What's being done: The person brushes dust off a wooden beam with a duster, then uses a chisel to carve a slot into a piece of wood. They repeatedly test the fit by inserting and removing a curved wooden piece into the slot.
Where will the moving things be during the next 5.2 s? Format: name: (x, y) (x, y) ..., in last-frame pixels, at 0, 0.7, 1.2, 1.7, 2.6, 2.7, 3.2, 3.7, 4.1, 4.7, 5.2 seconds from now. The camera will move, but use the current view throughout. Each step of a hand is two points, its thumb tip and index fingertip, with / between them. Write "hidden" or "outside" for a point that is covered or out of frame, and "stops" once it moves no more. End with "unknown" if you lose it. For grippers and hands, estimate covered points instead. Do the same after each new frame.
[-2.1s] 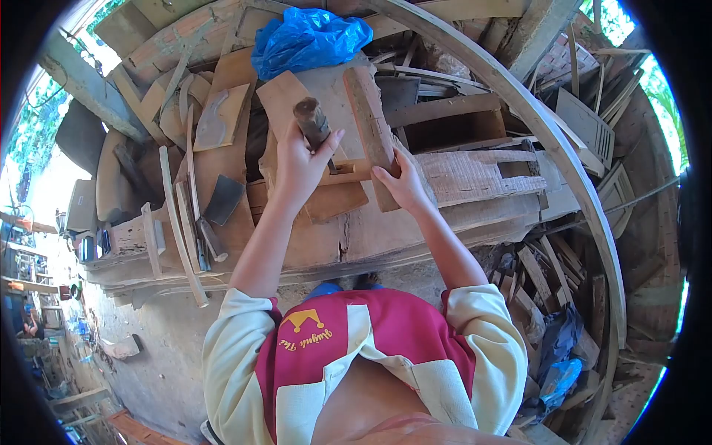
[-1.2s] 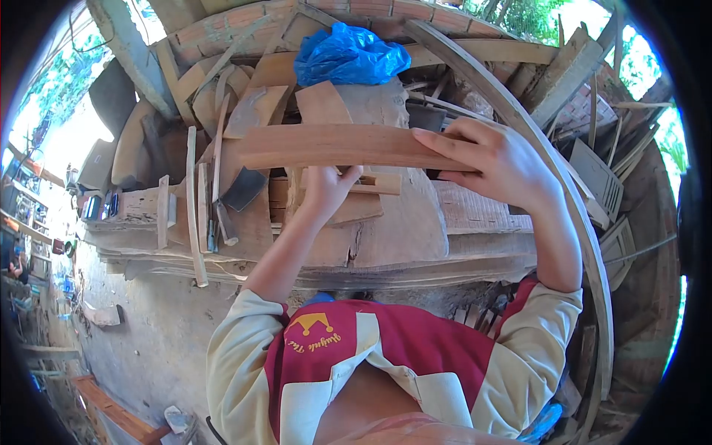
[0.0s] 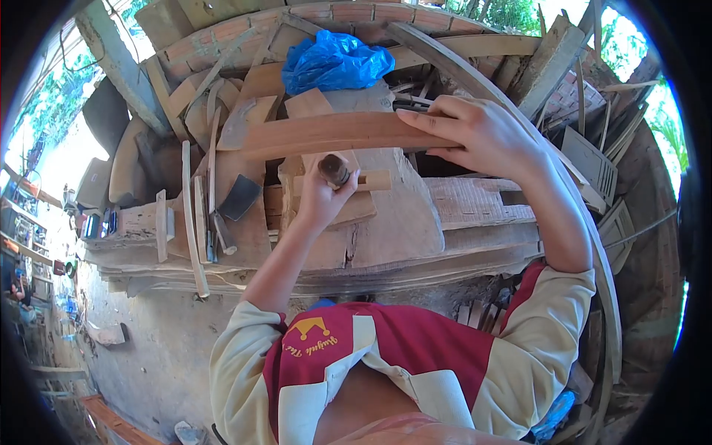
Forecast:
wooden-handled chisel: (335, 175) (330, 164) (333, 148) (331, 139) (326, 125) (327, 126) (330, 127) (317, 145) stops
thick reddish wooden beam: (354, 132) (345, 103) (366, 129) (371, 140) (370, 138) (370, 139) (366, 138) (308, 116) (312, 102) (306, 95) (322, 104)
pale slotted wooden piece: (358, 181) (358, 181) (349, 180) (342, 173) (338, 168) (343, 172) stops
left hand: (355, 174)/(343, 164) (349, 164)/(340, 157) (344, 152)/(343, 135) (342, 144)/(344, 128) (341, 122)/(341, 109) (342, 123)/(344, 109) (344, 127)/(343, 119) (337, 140)/(328, 134) (332, 139)/(327, 137) stops
right hand: (439, 150)/(400, 111) (438, 145)/(410, 102) (372, 167)/(384, 146) (360, 166)/(373, 151) (360, 168)/(374, 152) (359, 168)/(374, 152) (357, 169)/(371, 152) (395, 134)/(365, 94) (418, 110)/(374, 81) (424, 113)/(381, 81) (427, 118)/(382, 86)

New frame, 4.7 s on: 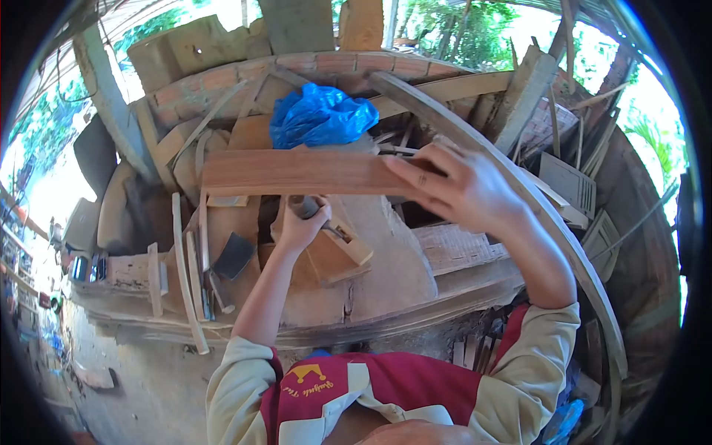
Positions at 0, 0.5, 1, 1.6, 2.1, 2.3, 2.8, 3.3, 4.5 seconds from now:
wooden-handled chisel: (309, 211) (314, 211) (313, 211) (312, 209) (306, 206) (312, 209) (326, 201) (316, 221) (319, 220)
thick reddish wooden beam: (317, 174) (330, 180) (368, 151) (368, 206) (368, 204) (366, 204) (365, 206) (309, 198) (305, 175)
left hand: (327, 206)/(325, 206) (328, 204)/(327, 203) (328, 206)/(325, 193) (325, 203)/(323, 192) (318, 198)/(315, 188) (325, 204)/(321, 192) (341, 201)/(337, 193) (331, 205)/(323, 200) (337, 219)/(336, 213)
right hand: (425, 186)/(389, 162) (426, 188)/(388, 163) (397, 210)/(403, 170) (371, 239)/(378, 221) (369, 242)/(377, 220) (369, 242)/(377, 219) (368, 243)/(377, 220) (386, 219)/(364, 183) (405, 201)/(367, 164)

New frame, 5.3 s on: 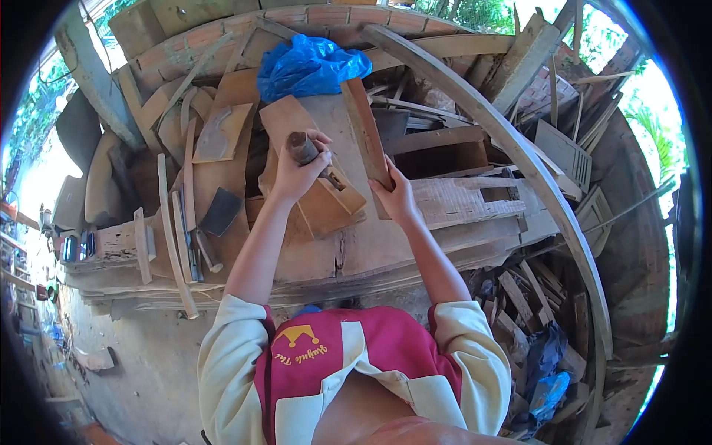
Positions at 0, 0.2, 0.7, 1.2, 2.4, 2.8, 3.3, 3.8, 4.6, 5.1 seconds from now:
wooden-handled chisel: (309, 157) (310, 155) (315, 152) (319, 153) (305, 152) (304, 158) (306, 161) (299, 157) (312, 149) (325, 140)
thick reddish wooden beam: (368, 142) (363, 154) (340, 158) (338, 160) (313, 89) (337, 114) (325, 122) (371, 154) (344, 171) (346, 172)
left hand: (327, 154)/(326, 145) (328, 151)/(328, 142) (332, 152)/(334, 134) (336, 155)/(340, 137) (325, 159)/(321, 150) (323, 159)/(320, 148) (327, 163)/(325, 152) (320, 153)/(316, 146) (329, 141)/(315, 132) (347, 136)/(324, 132)
right hand: (371, 182)/(384, 155) (363, 190)/(376, 165) (351, 206)/(366, 172) (346, 210)/(362, 175) (422, 124)/(395, 66) (434, 133)/(392, 99) (431, 148)/(391, 111) (382, 200)/(391, 169) (344, 213)/(361, 184) (345, 213)/(365, 184)

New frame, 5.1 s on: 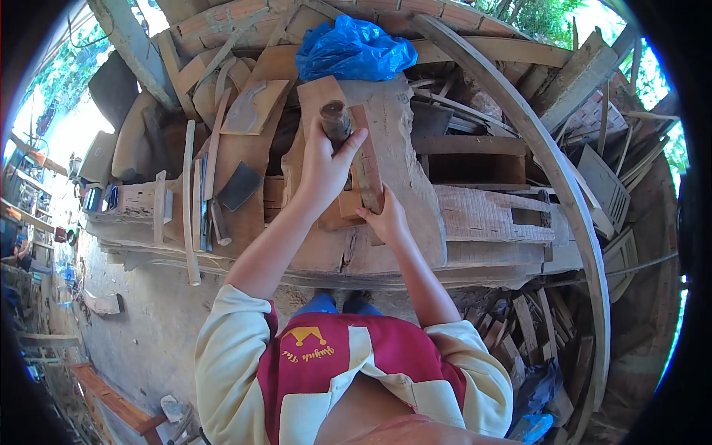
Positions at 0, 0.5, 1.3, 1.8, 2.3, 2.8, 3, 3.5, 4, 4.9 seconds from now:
wooden-handled chisel: (339, 133) (343, 143) (356, 159) (373, 174) (377, 177) (369, 182) (369, 185) (365, 182) (321, 146) (285, 148)
thick reddish wooden beam: (367, 167) (369, 168) (431, 155) (481, 201) (426, 198) (496, 215) (415, 203) (504, 226) (390, 225) (359, 250)
pale slotted wooden piece: (350, 186) (351, 190) (341, 202) (323, 187) (323, 187) (323, 187) (323, 187) (323, 187) (323, 187) (331, 176)
left hand: (363, 132)/(340, 124) (367, 143)/(344, 136) (374, 165)/(359, 154) (385, 181)/(372, 166) (385, 181)/(377, 169) (381, 192)/(372, 178) (382, 196)/(373, 182) (381, 192)/(370, 176) (344, 139)/(334, 137) (292, 125)/(282, 125)
right hand: (358, 210)/(386, 182) (358, 210)/(384, 182) (448, 235)/(471, 197) (451, 292)/(481, 266) (442, 293)/(460, 258) (473, 290)/(504, 267) (437, 304)/(453, 271) (462, 295)/(501, 274) (392, 261)/(410, 236) (360, 285)/(376, 258)

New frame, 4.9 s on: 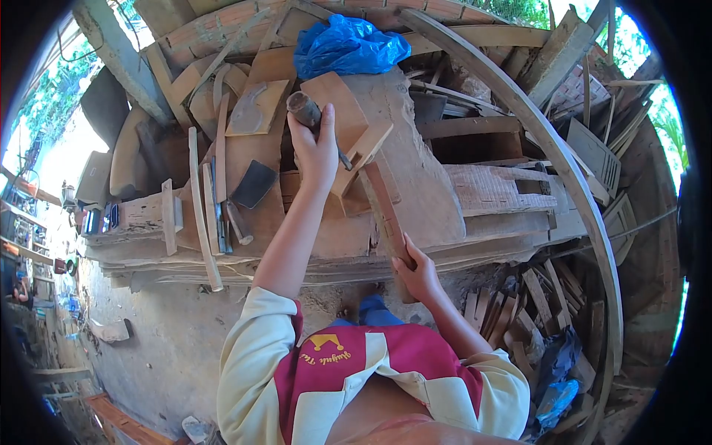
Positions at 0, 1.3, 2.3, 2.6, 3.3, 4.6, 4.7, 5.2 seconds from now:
wooden-handled chisel: (320, 129) (388, 127) (388, 154) (384, 147) (205, 221) (190, 229) (189, 219) (178, 221)
thick reddish wooden beam: (390, 227) (531, 158) (486, 164) (529, 175) (403, 166) (233, 171) stops
left hand: (327, 107)/(316, 108) (405, 127)/(390, 121) (404, 155)/(399, 142) (399, 151)/(393, 135) (174, 237)/(181, 233) (178, 244)/(191, 226) (185, 240)/(193, 227) (178, 216)/(184, 212)
right hand: (396, 261)/(407, 233) (481, 213)/(511, 194) (474, 229)/(502, 200) (500, 226)/(528, 206) (416, 204)/(425, 178) (242, 186)/(248, 166) stops

